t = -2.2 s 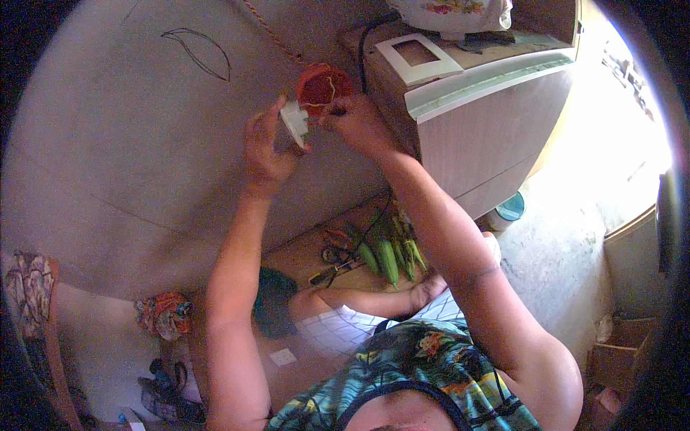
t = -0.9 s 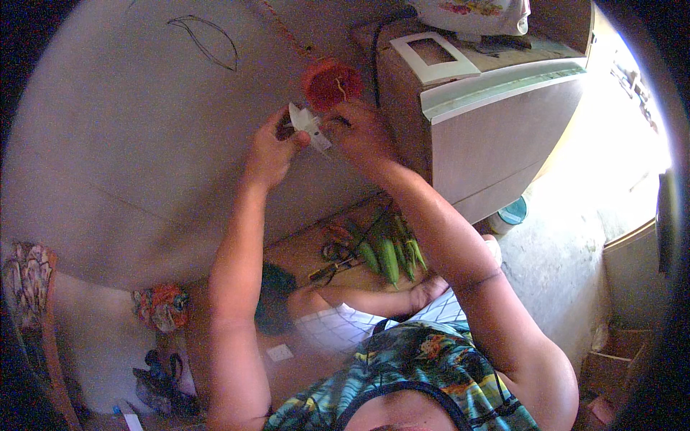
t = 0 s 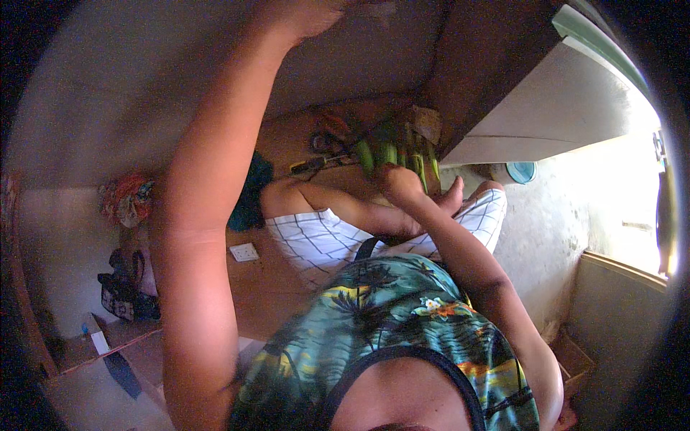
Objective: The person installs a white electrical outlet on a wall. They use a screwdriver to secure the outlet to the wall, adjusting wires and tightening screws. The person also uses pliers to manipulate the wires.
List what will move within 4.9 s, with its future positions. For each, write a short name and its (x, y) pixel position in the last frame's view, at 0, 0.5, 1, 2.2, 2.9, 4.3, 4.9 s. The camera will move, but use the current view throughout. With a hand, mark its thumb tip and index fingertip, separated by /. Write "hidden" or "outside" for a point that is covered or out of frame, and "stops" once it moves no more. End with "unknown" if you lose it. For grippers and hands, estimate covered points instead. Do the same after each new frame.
white electrical outlet: (375, 9) outside outside (369, 6) (368, 7) stops
black and yellow screwdriver: (320, 163) (302, 167) (400, 169) (479, 94) (485, 91) (495, 89) (472, 90)
left hand: outside (388, 4)/outside (395, 20)/outside (383, 31)/outside (385, 31)/outside (383, 38)/outside (384, 37)/outside
right hand: (384, 183)/(385, 180) (292, 178)/(290, 168) (402, 178)/(407, 163) (438, 152)/(457, 133) (435, 148)/(457, 125) (450, 142)/(470, 118) (450, 141)/(454, 127)

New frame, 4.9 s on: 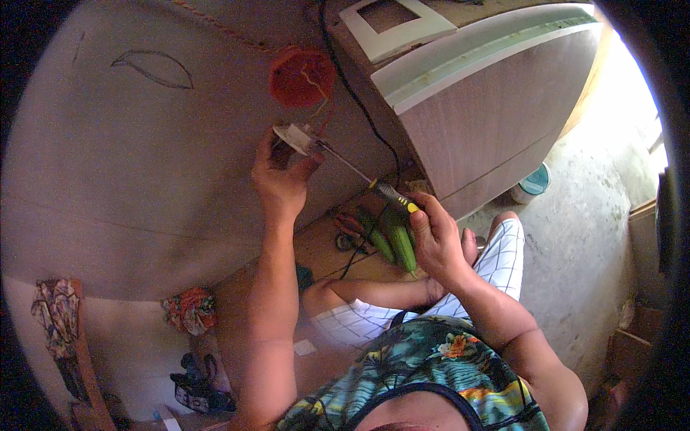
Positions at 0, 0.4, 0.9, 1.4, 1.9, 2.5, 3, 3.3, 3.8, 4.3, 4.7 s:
right hand: (409, 213)/(413, 196) (403, 222)/(414, 198) (409, 207)/(400, 204) (399, 222)/(408, 192) (401, 205)/(388, 202) (398, 214)/(405, 189) (401, 205)/(392, 197) (409, 195)/(395, 206) (397, 215)/(397, 191) (402, 195)/(389, 199) (389, 216)/(392, 186)

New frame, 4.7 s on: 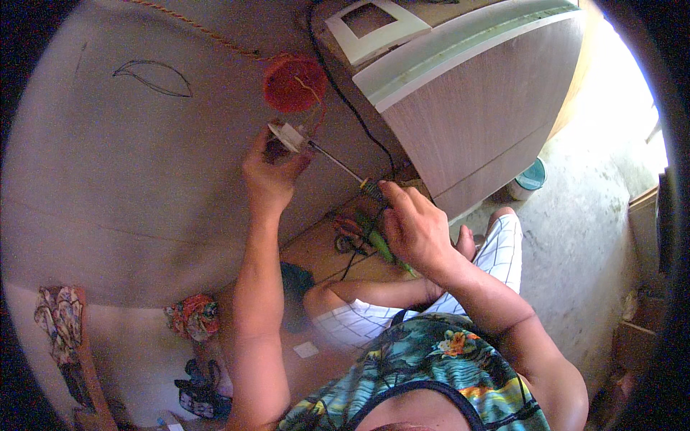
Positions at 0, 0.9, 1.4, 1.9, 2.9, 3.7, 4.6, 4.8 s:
right hand: (383, 216)/(385, 186) (385, 218)/(378, 192) (383, 217)/(378, 194) (386, 212)/(382, 197) (385, 206)/(377, 200) (378, 219)/(377, 186) (375, 222)/(371, 191) (375, 220)/(371, 192)

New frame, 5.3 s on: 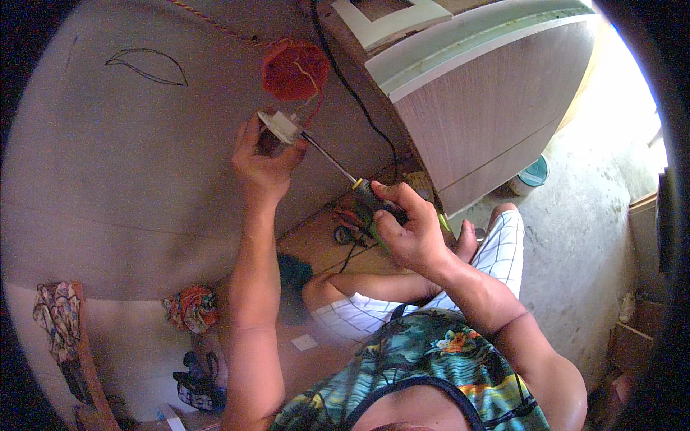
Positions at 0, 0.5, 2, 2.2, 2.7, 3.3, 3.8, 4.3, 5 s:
white electrical outlet: (280, 127) (277, 128) (320, 123) (329, 117) (327, 120) (289, 126) (309, 127) (316, 126) (330, 118)
black and yellow screwdriver: (357, 183) (355, 184) (440, 214) (446, 216) (445, 217) (384, 170) (383, 161) (385, 167) (397, 164)
yellow and red electrical wires: (317, 91) (315, 90) (314, 82) (320, 79) (321, 82) (308, 84) (316, 86) (321, 88) (330, 83)
left hand: (305, 139)/(273, 114) (306, 141)/(271, 114) (284, 128)/(325, 118) (286, 118)/(331, 109) (300, 114)/(332, 106) (316, 136)/(287, 118) (267, 122)/(304, 116) (281, 115)/(326, 109) (297, 113)/(344, 109)
right hand: (378, 213)/(377, 187) (378, 210)/(374, 189) (454, 249)/(451, 214) (459, 251)/(456, 217) (461, 253)/(456, 218) (415, 208)/(409, 170) (410, 200)/(404, 166) (413, 206)/(409, 173) (425, 205)/(419, 171)

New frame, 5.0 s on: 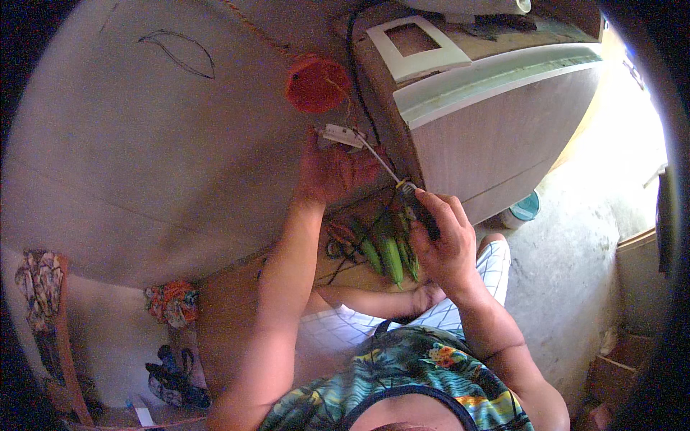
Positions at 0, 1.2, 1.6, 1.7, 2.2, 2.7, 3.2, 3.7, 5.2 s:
white electrical outlet: (342, 135) (318, 138) (317, 132) (319, 134) (334, 134) (310, 142) (304, 140) (302, 137) (300, 133)
black and yellow screwdriver: (401, 184) (367, 178) (368, 183) (368, 189) (376, 185) (359, 185) (356, 183) (353, 185) (349, 186)
yellow and red electrical wires: (347, 101) (333, 103) (330, 100) (328, 99) (339, 100) (326, 102) stops
left hand: (312, 125)/(356, 127) (285, 126)/(330, 129) (286, 121)/(334, 125) (289, 117)/(334, 124) (296, 112)/(343, 117) (275, 130)/(322, 132) (279, 127)/(312, 131) stops
right hand: (422, 225)/(421, 193) (383, 213)/(386, 190) (384, 216)/(388, 195) (390, 222)/(391, 196) (395, 222)/(397, 193) (378, 221)/(380, 195) (377, 218)/(377, 190) (374, 209)/(368, 193) (365, 205)/(360, 197)

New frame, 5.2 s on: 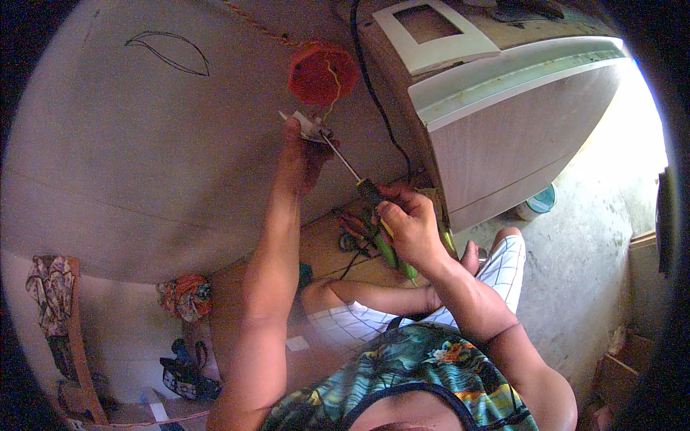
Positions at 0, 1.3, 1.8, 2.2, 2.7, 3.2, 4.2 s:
white electrical outlet: (308, 127) (312, 133) (327, 134) (331, 133) stops
black and yellow screwdriver: (361, 182) (362, 186) (423, 226) (419, 250) (399, 256) (362, 256) (340, 264)
yellow and red electrical wires: (337, 89) (338, 92) (353, 80) (361, 74) hidden hidden (380, 78)
left hand: (287, 120)/(318, 121) (289, 121)/(319, 123) (288, 121)/(337, 116) (297, 135)/(356, 120) (289, 262)/(293, 260) (340, 329)/(336, 340) (340, 294)/(329, 289)
right hand: (378, 202)/(372, 193) (388, 203)/(383, 196) (436, 260)/(442, 227) (440, 266)/(437, 246) (406, 266)/(401, 244) (377, 263)/(369, 250) (363, 268)/(360, 257)

